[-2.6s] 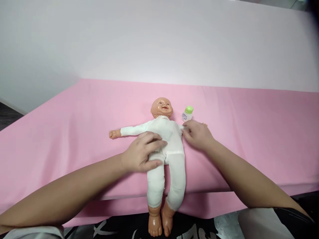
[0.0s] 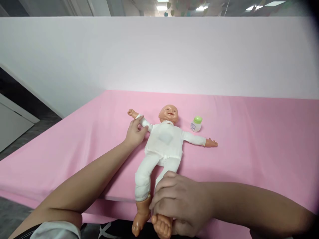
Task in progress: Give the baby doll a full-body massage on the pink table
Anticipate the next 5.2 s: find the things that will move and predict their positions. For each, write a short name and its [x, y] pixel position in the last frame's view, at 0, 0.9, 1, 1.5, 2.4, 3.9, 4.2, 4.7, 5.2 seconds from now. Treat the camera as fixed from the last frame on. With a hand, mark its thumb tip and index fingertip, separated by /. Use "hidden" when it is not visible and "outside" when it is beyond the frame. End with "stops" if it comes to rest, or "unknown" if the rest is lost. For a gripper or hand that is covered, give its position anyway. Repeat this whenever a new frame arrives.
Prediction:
left hand: [147, 127]/[144, 117] [148, 127]/[144, 116] [145, 125]/[140, 116] [156, 138]/[158, 125] [143, 123]/[139, 116] unknown
right hand: [162, 229]/[157, 215] [171, 187]/[165, 180] [167, 212]/[164, 201] [172, 186]/[167, 180] [161, 218]/[167, 210] [164, 219]/[165, 209] [171, 187]/[172, 176] [173, 165]/[172, 154] [164, 220]/[165, 209]

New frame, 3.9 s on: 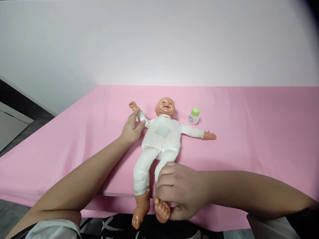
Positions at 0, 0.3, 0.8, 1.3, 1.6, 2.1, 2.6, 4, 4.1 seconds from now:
right hand: [162, 212]/[164, 202] [168, 181]/[169, 170] [170, 159]/[168, 148] [162, 213]/[163, 202] [173, 168]/[168, 163] [169, 162]/[168, 158] [160, 215]/[163, 203] [165, 217]/[165, 195] [167, 186]/[167, 174]

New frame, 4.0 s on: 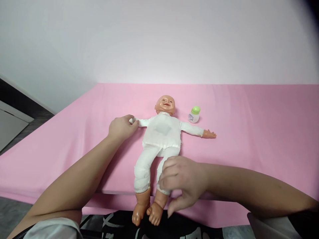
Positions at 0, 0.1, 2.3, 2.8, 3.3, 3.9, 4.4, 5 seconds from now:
baby doll with white cloth body: [163, 133] [163, 132] [152, 137] [157, 138] [162, 131] [167, 125] stops
right hand: [165, 215]/[165, 193] [167, 184]/[167, 173] [180, 130]/[174, 120] [173, 143]/[165, 134] [171, 146]/[163, 131] [169, 139]/[172, 119] [173, 147]/[171, 119] [176, 146]/[171, 120]

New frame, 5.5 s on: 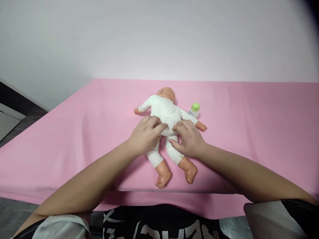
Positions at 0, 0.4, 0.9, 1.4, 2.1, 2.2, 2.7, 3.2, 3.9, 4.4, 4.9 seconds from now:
baby doll with white cloth body: [166, 121] [165, 123] [167, 129] [167, 130] [165, 133] [165, 132] [165, 136] stops
left hand: [158, 134]/[165, 126] [163, 138]/[163, 130] [168, 145]/[164, 145] [165, 137]/[165, 139] [164, 137]/[166, 134] [164, 137]/[167, 133] [166, 134]/[166, 132] [167, 134]/[169, 129] [167, 135]/[170, 124] [166, 135]/[168, 119] [156, 122]/[149, 127]
right hand: [170, 139]/[171, 131] [170, 139]/[168, 131] [172, 143]/[171, 145] [170, 141]/[169, 139] [168, 140]/[167, 134] [168, 140]/[167, 132] [169, 137]/[167, 131] [171, 135]/[168, 129] [171, 134]/[169, 124] [170, 134]/[170, 120] [179, 122]/[178, 120]

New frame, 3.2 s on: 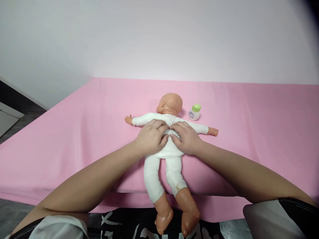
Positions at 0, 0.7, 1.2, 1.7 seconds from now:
left hand: [167, 135]/[170, 129] [168, 135]/[170, 124] [166, 136]/[168, 120] [156, 122]/[149, 127]
right hand: [172, 136]/[168, 130] [171, 135]/[169, 125] [170, 134]/[170, 121] [180, 123]/[179, 120]

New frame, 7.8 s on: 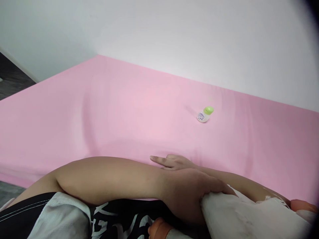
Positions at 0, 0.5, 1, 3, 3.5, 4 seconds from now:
baby doll with white cloth body: hidden hidden [247, 220] hidden [180, 130] [176, 125]

